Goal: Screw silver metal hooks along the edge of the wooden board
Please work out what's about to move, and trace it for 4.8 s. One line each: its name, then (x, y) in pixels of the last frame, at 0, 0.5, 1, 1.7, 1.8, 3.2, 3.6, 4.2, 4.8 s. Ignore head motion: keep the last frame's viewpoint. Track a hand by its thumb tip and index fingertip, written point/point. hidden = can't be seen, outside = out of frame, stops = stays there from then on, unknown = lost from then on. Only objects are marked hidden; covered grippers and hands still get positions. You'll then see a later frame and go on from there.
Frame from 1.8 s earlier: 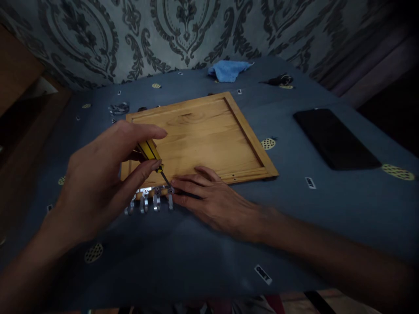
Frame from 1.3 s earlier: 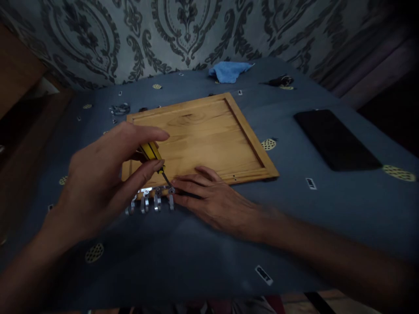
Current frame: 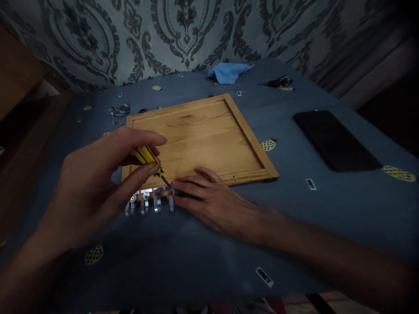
left hand: (151, 162)/(163, 144) (161, 162)/(164, 144) (156, 163)/(164, 134) (156, 174)/(171, 143) (158, 169)/(167, 142) (158, 170)/(164, 137) (159, 169)/(163, 143) unknown

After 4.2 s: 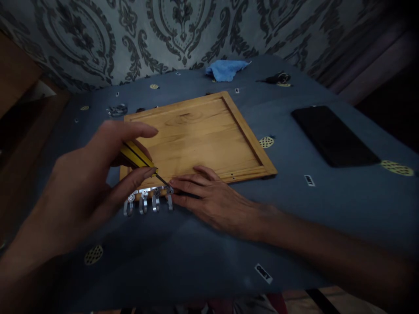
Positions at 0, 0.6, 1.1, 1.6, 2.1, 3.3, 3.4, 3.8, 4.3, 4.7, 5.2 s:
yellow and black screwdriver: (149, 164) (147, 164) (150, 165) (150, 164) (150, 163) (132, 159) (129, 159) (146, 164) (149, 166) (150, 164) (146, 163)

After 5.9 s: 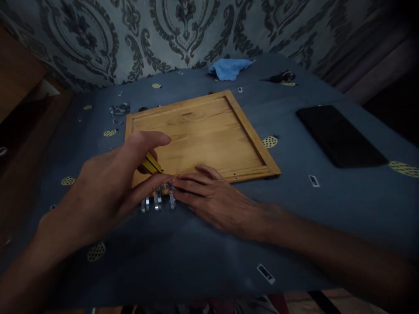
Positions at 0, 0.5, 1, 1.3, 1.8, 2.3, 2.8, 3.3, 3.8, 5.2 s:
left hand: (171, 178)/(166, 144) (163, 173)/(168, 138) unknown

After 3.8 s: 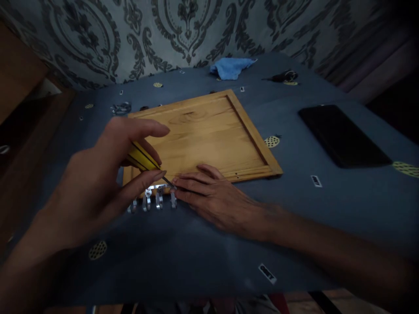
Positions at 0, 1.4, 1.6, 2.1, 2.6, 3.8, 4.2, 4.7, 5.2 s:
yellow and black screwdriver: (149, 161) (158, 166) (157, 166) (159, 170) (153, 161) (151, 159) (152, 161) (155, 163) (154, 168)
left hand: (158, 172)/(163, 132) (168, 173)/(175, 156) (165, 175)/(177, 158) (166, 179)/(181, 159) (169, 169)/(166, 131) (163, 164)/(160, 141) (167, 161)/(158, 148) (178, 171)/(160, 156) (162, 178)/(173, 154)

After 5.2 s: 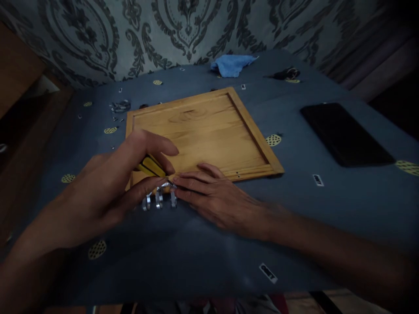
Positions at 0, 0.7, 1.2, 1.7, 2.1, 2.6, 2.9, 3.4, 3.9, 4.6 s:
yellow and black screwdriver: (155, 167) (151, 159) (154, 163) (156, 162) (156, 164) (146, 161) (152, 164) (152, 162) (155, 164) (158, 168)
left hand: (162, 177)/(174, 153) (161, 164)/(159, 141) (167, 171)/(164, 154) (165, 172)/(167, 151) (161, 173)/(168, 158) (153, 169)/(156, 145) (160, 174)/(166, 150) (162, 170)/(163, 146) (170, 174)/(163, 155) (161, 174)/(171, 164)

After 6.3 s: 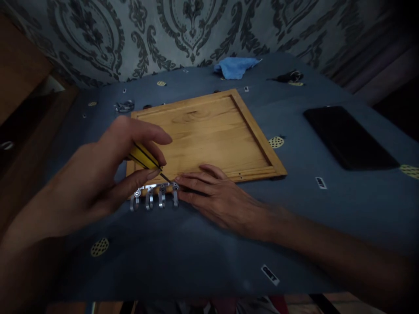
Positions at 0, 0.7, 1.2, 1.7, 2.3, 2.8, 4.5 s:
yellow and black screwdriver: (150, 161) (156, 162) (159, 167) (158, 166) (156, 165) (160, 171) (147, 165)
left hand: (152, 167)/(162, 140) (162, 168)/(169, 142) (170, 176)/(171, 160) (172, 178)/(167, 161) (165, 173)/(164, 162) (175, 177)/(161, 174) (159, 175)/(150, 159)

